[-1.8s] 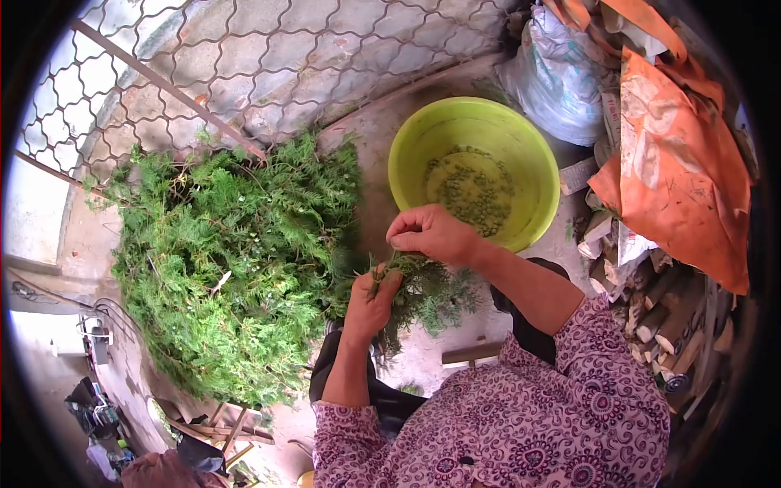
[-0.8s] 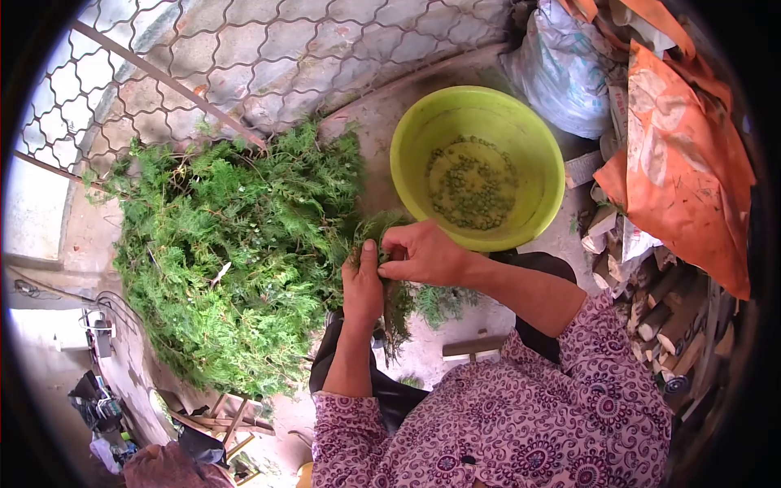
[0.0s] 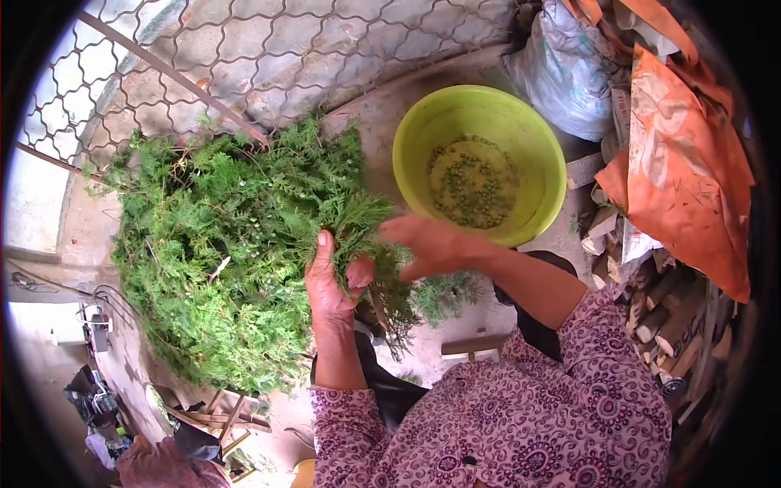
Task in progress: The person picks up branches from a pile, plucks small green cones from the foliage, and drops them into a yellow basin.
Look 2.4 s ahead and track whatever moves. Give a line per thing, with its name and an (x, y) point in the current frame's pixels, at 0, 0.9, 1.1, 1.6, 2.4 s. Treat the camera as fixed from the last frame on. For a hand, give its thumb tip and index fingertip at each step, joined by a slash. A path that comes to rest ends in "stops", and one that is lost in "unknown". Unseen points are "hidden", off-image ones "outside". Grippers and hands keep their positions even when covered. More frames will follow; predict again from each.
cypress branch with green cones: (372, 256) (377, 237) (376, 249) (345, 248) (342, 246)
left hand: (318, 233)/(350, 231) (409, 270)/(401, 251) (393, 259)/(389, 248) (332, 249)/(333, 243) (329, 249)/(329, 246)
right hand: (406, 272)/(381, 239) (381, 245)/(386, 237) (381, 234)/(377, 225) (379, 239)/(382, 223) (423, 177)/(417, 176)

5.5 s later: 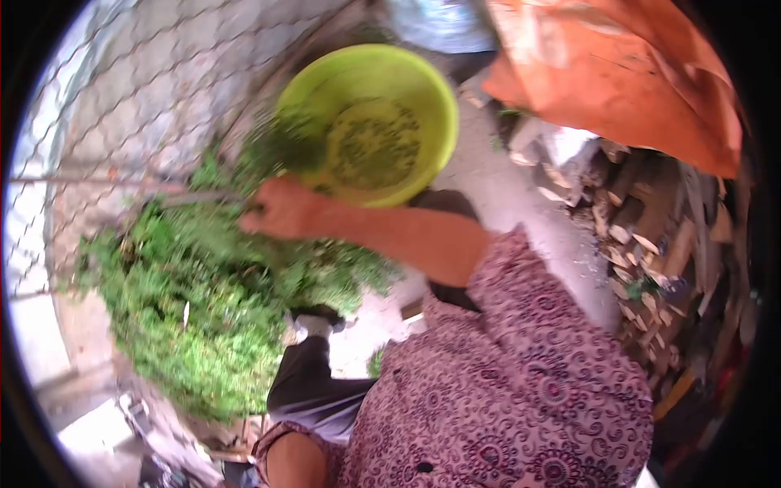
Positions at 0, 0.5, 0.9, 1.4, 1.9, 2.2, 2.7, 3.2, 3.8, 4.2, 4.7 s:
cypress branch with green cones: hidden hidden hidden (289, 213) (281, 239) (275, 250) (288, 229) (236, 255) (240, 256) (228, 263) (232, 258)

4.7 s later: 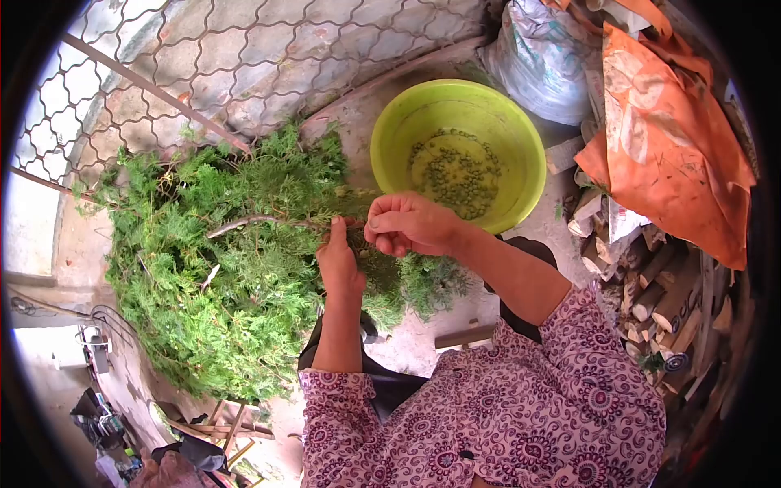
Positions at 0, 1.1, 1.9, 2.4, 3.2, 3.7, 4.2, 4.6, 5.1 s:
cypress branch with green cones: (336, 232) (322, 226) (345, 220) (346, 212) (342, 221) (346, 230) (366, 231) (359, 231) (333, 234)
left hand: (335, 218)/(352, 221) (323, 219)/(337, 226) (316, 234)/(332, 223) (321, 222)/(342, 213) (324, 234)/(332, 237) (333, 222)/(349, 225) (389, 240)/(381, 233) (353, 221)/(347, 225) (300, 224)/(326, 228)
right hand: (376, 231)/(371, 232) (410, 171)/(411, 183) (366, 226)/(351, 227) (380, 219)/(359, 213) (413, 181)/(405, 170) (391, 212)/(394, 210) (363, 260)/(372, 242) (376, 288)/(378, 289) (405, 184)/(404, 172)

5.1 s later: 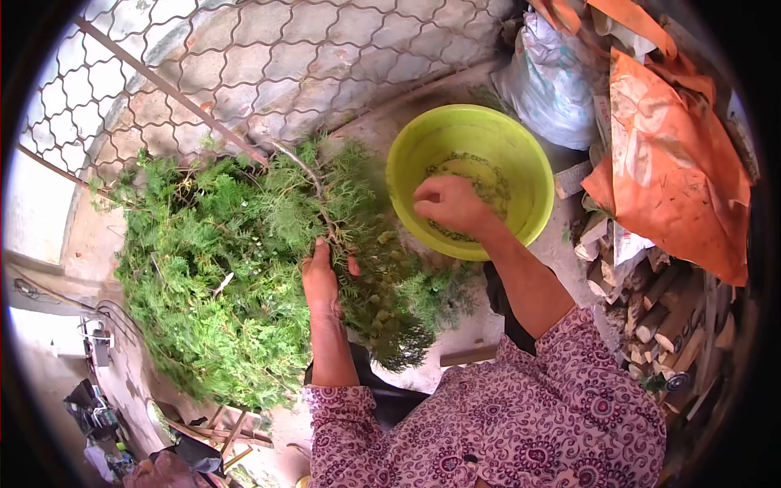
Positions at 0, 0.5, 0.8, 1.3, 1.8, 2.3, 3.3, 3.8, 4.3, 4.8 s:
cypress branch with green cones: (350, 250) (367, 247) (371, 239) (372, 238) (368, 247) (375, 249) (364, 253) (364, 252) (370, 259) (379, 263)
left hand: (320, 238)/(344, 244) (347, 242)/(366, 246) (355, 242)/(370, 242) (384, 266)/(377, 258) (383, 268)/(380, 261) (389, 265)/(387, 260) (381, 255)/(381, 261) (382, 257)/(383, 258) (386, 260)/(390, 261) (381, 259)/(383, 250)
right hand: (420, 206)/(419, 195) (382, 224)/(378, 218) (386, 218)/(384, 221) (378, 223)/(396, 226) (373, 251)/(384, 246) (384, 229)/(380, 219) (391, 247)/(393, 245) (402, 244)/(400, 230) (393, 260)/(400, 244) (388, 250)/(389, 252)

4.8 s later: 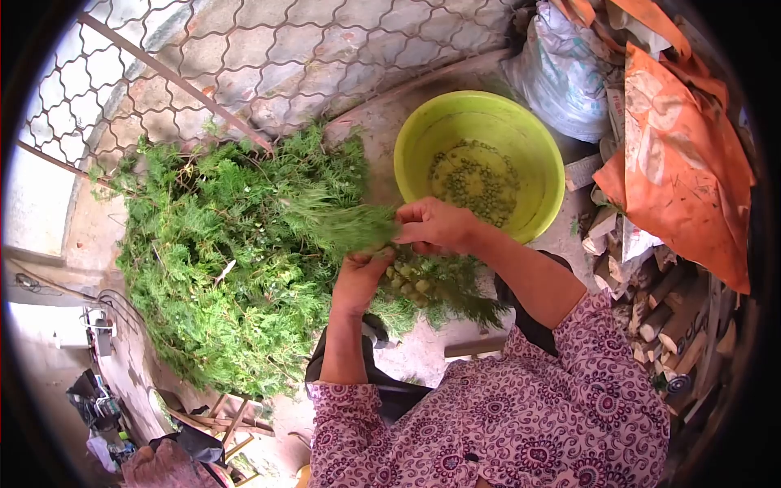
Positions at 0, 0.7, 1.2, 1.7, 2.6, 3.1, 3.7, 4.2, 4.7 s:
cypress branch with green cones: (388, 253) (373, 265) (378, 264) (375, 265) (373, 261) (367, 259) (369, 253) (372, 255) (373, 261)
left hand: (390, 249)/(392, 239) (367, 247)/(366, 244) (377, 255)/(385, 248) (384, 258)/(385, 248) (375, 247)/(375, 249) (370, 242)/(367, 239) (369, 232)/(365, 234) (382, 240)/(372, 232) (368, 236)/(367, 235)
right hand: (398, 240)/(399, 242) (397, 247)/(394, 243) (401, 237)/(398, 240) (390, 246)/(394, 246) (398, 234)/(399, 239) (385, 237)/(390, 247) (440, 189)/(440, 177) (390, 251)/(396, 259) (427, 200)/(431, 200)

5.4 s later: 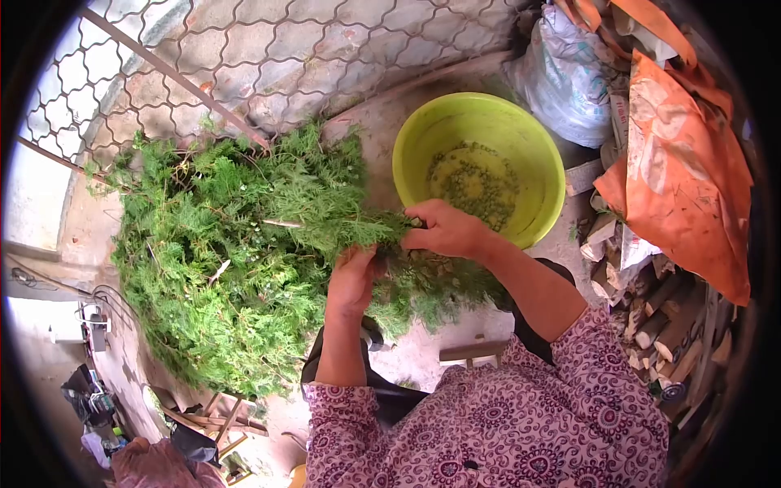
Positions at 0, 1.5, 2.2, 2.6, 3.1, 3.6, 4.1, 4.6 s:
cypress branch with green cones: (376, 248) (375, 261) (380, 274) (380, 269) (380, 273) (376, 274) (377, 272) (372, 260)
left hand: (370, 243)/(376, 233) (380, 264)/(373, 230) (397, 265)/(405, 263) (402, 273)/(408, 275) (397, 284)/(405, 279) (384, 282)/(393, 275) (382, 276)/(389, 269) (354, 248)/(357, 237)
right hand: (403, 245)/(402, 240) (398, 260)/(402, 257) (409, 234)/(405, 223) (404, 264)/(406, 248) (399, 264)/(404, 266) (407, 230)/(405, 237) (415, 239)/(421, 246) (414, 219)/(417, 218)

